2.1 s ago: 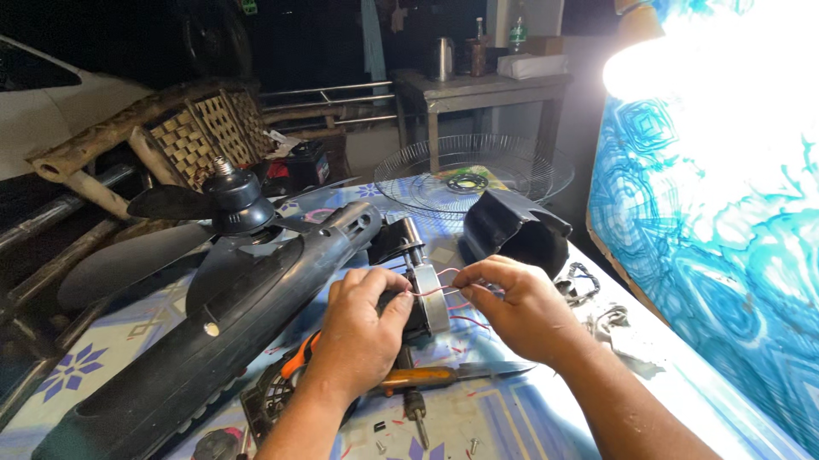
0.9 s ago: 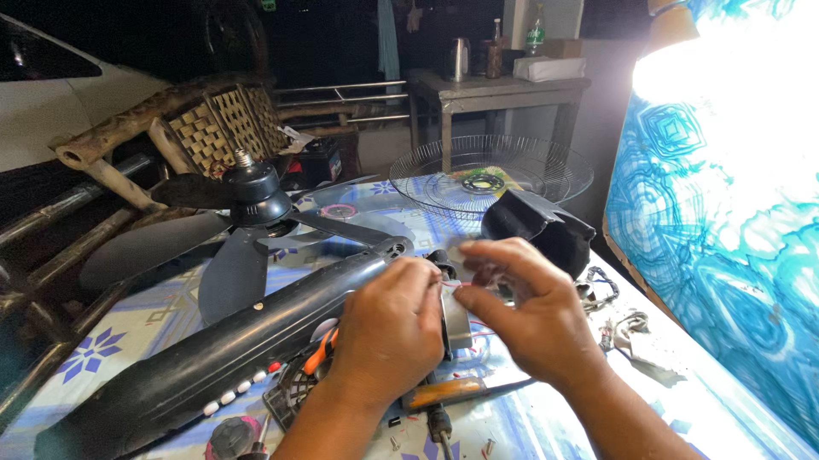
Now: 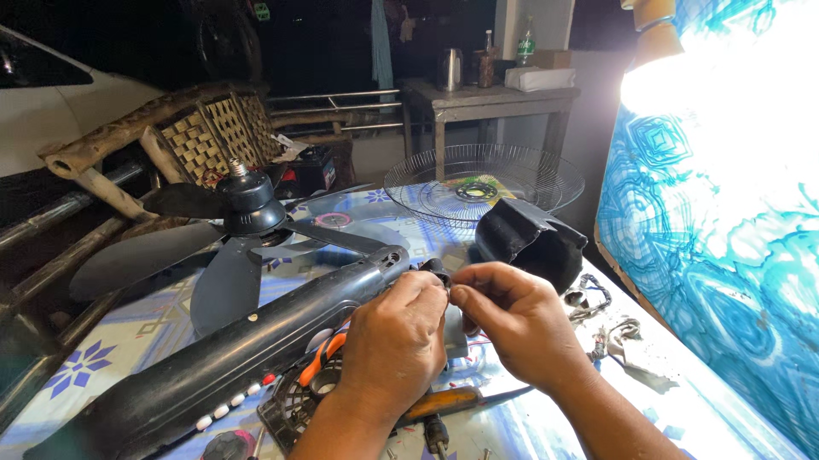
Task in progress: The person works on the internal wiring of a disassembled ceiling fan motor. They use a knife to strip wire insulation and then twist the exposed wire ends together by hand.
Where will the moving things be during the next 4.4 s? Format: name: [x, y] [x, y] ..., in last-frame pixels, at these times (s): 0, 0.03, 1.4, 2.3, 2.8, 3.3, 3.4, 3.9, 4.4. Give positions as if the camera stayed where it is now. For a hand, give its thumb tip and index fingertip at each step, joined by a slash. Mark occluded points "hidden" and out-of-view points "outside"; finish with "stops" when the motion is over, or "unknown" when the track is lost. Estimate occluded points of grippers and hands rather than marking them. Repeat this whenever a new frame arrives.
thin red wire: [448, 290] [448, 290] [455, 292] [456, 296] [419, 281] [439, 285] [439, 279] [452, 278] [465, 282]
left hand: [441, 307]/[443, 295] [441, 307]/[443, 295] [446, 297]/[446, 291] [450, 295]/[441, 302] [376, 257]/[378, 272] [422, 266]/[418, 268] [431, 279]/[429, 280] [451, 288]/[444, 287] [454, 301]/[449, 294]
right hand: [458, 294]/[452, 286] [458, 293]/[453, 288] [476, 304]/[460, 285] [462, 308]/[466, 305] [393, 383]/[401, 380] [478, 273]/[479, 265] [462, 295]/[461, 271] [463, 283]/[454, 278] [485, 272]/[473, 268]

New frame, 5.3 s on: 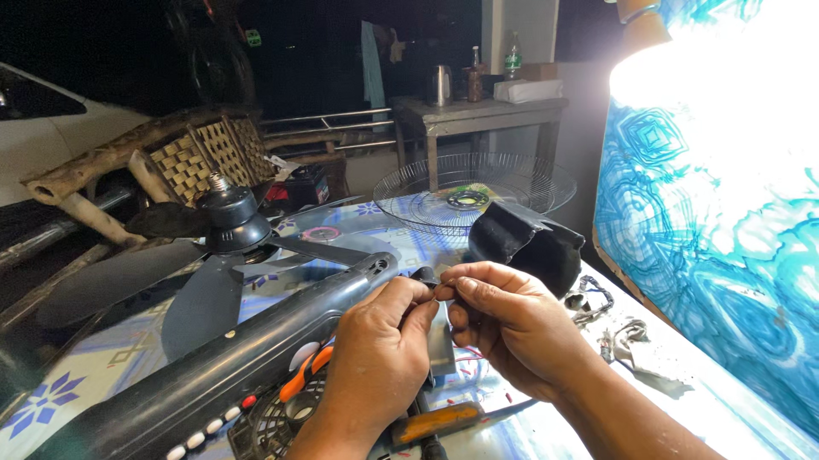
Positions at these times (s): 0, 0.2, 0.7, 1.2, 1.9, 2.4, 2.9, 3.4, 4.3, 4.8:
left hand: [433, 300]/[428, 299] [433, 301]/[430, 302] [434, 306]/[434, 307] [436, 308]/[431, 311] [431, 297]/[427, 301] [426, 294]/[422, 294] [428, 300]/[426, 303] [426, 305]/[427, 293] [425, 305]/[421, 283] [415, 306]/[432, 301]
right hand: [470, 280]/[450, 278] [467, 277]/[458, 277] [449, 302]/[441, 285] [447, 300]/[444, 279] [447, 300]/[448, 282] [448, 310]/[451, 311] [450, 299]/[454, 266] [444, 304]/[441, 297] [447, 301]/[446, 298] [451, 310]/[433, 278]

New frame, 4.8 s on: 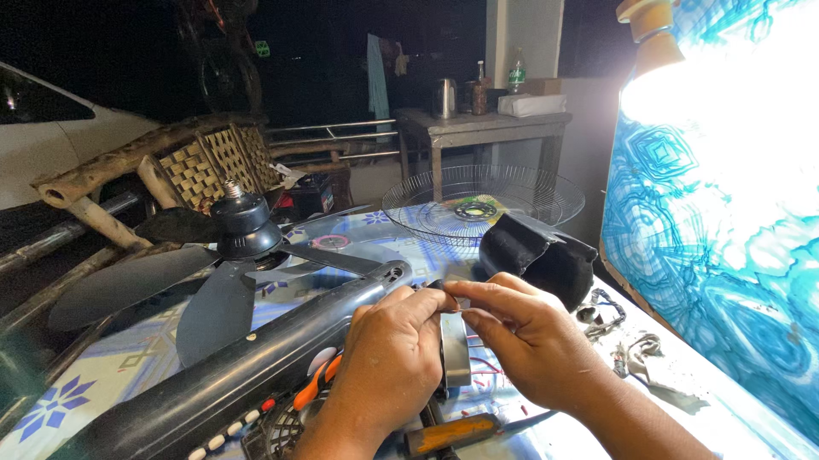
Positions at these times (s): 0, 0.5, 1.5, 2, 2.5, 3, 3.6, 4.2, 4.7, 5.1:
thin red wire: [457, 309] [457, 310] [461, 271] [449, 305] [446, 310] [469, 314] [491, 295] [471, 318] [470, 324] [469, 327]
left hand: [434, 315]/[450, 311] [444, 313]/[445, 309] [407, 292]/[408, 287] [430, 302]/[419, 316] [424, 306]/[422, 308] [436, 303]/[436, 302] [445, 336]/[430, 294] [405, 325]/[414, 297] [408, 316]/[416, 298] [409, 311]/[417, 299]
right hand: [469, 320]/[450, 288] [473, 310]/[471, 299] [521, 275]/[514, 282] [488, 315]/[483, 289] [469, 318]/[465, 301] [497, 302]/[491, 281] [518, 306]/[514, 306] [492, 321]/[486, 318] [469, 319]/[462, 290] [472, 325]/[462, 267]

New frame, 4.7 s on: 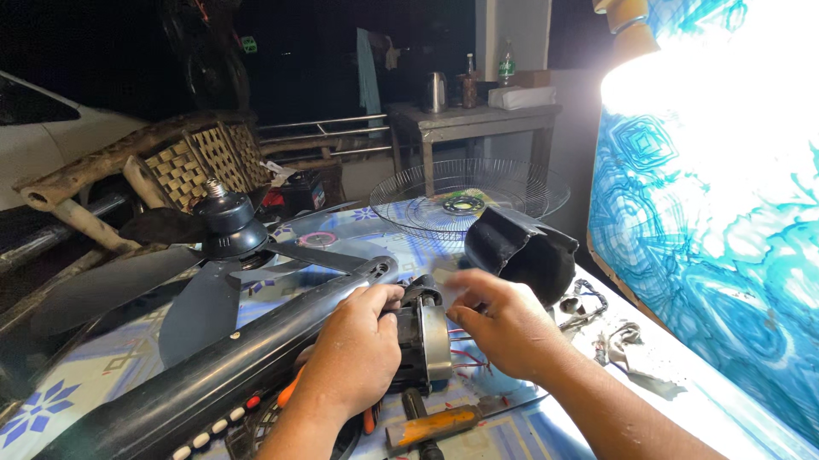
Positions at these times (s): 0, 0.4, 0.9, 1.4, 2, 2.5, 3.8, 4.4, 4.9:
black and silver fan motor: [420, 344] [419, 347] [423, 347] [414, 346] [434, 327] [435, 329] stops
thin red wire: [453, 319] [452, 322] [451, 324] [450, 332] [487, 339] [496, 345] [474, 314] [473, 309] [472, 307]
black fan column with buttons: [215, 379] [215, 379] [215, 379] [215, 379] [252, 352] stops
left hand: [390, 314]/[399, 296] [392, 309]/[400, 297] [409, 327]/[393, 295] [407, 397]/[368, 309] [428, 370]/[406, 292] [428, 371]/[410, 297] [442, 373]/[409, 296] stops
right hand: [452, 314]/[446, 286] [454, 321]/[444, 263] [444, 314]/[454, 270] [447, 324]/[442, 275] [470, 305]/[470, 270] [473, 316]/[466, 284] [471, 320]/[466, 306] [483, 316]/[481, 312] [477, 312]/[472, 304]

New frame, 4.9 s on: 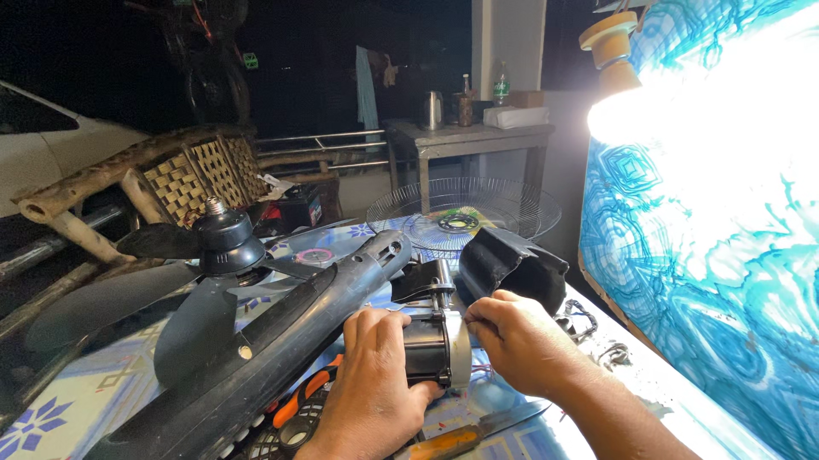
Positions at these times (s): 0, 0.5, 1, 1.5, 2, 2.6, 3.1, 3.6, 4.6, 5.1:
black and silver fan motor: [435, 348] [431, 346] [427, 347] [429, 350] [427, 361] [420, 361] stops
thin red wire: [467, 322] [467, 323] [465, 322] [458, 319] [452, 327] [446, 332] [390, 319] [388, 321] [459, 321] [455, 327]
black fan column with buttons: [251, 368] [250, 368] [250, 368] [233, 386] [217, 395] stops
left hand: [436, 391]/[407, 316] [436, 389]/[407, 315] [436, 387]/[406, 314] [411, 335]/[391, 308] [400, 315]/[392, 344] [376, 339]/[380, 339] [362, 288]/[353, 299] [366, 313]/[364, 314] [368, 308]/[377, 292] [375, 329]/[368, 332]
right hand: [471, 327]/[466, 319] [472, 327]/[467, 322] [469, 330]/[467, 320] [463, 327]/[458, 315] [456, 342]/[443, 321] [450, 343]/[434, 324] [461, 331]/[455, 326] [474, 324]/[463, 321] [479, 313]/[472, 298] [470, 323]/[460, 305]

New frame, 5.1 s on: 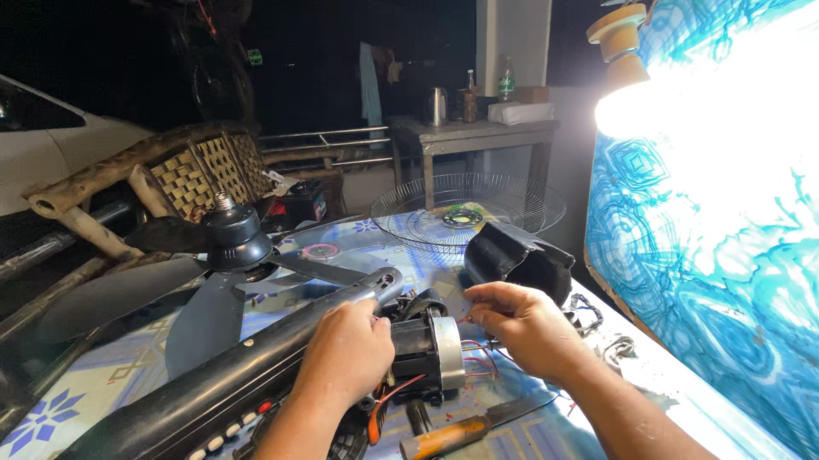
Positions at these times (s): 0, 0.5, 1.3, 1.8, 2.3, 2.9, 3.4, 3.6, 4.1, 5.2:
left hand: [382, 322]/[374, 326] [404, 299]/[406, 296] [406, 317]/[409, 298] [404, 314]/[407, 296] [404, 317]/[408, 299] [405, 313]/[408, 298] [405, 316]/[408, 298] [406, 318]/[408, 300] [412, 315]/[409, 300] [405, 313]/[410, 298]
right hand: [475, 317]/[466, 299] [468, 311]/[466, 282] [472, 378]/[472, 345] [481, 337]/[477, 333] [484, 323]/[474, 323] [480, 323]/[471, 321] [476, 314]/[478, 310] [477, 320]/[468, 315] [467, 318]/[475, 324] [479, 330]/[478, 332]

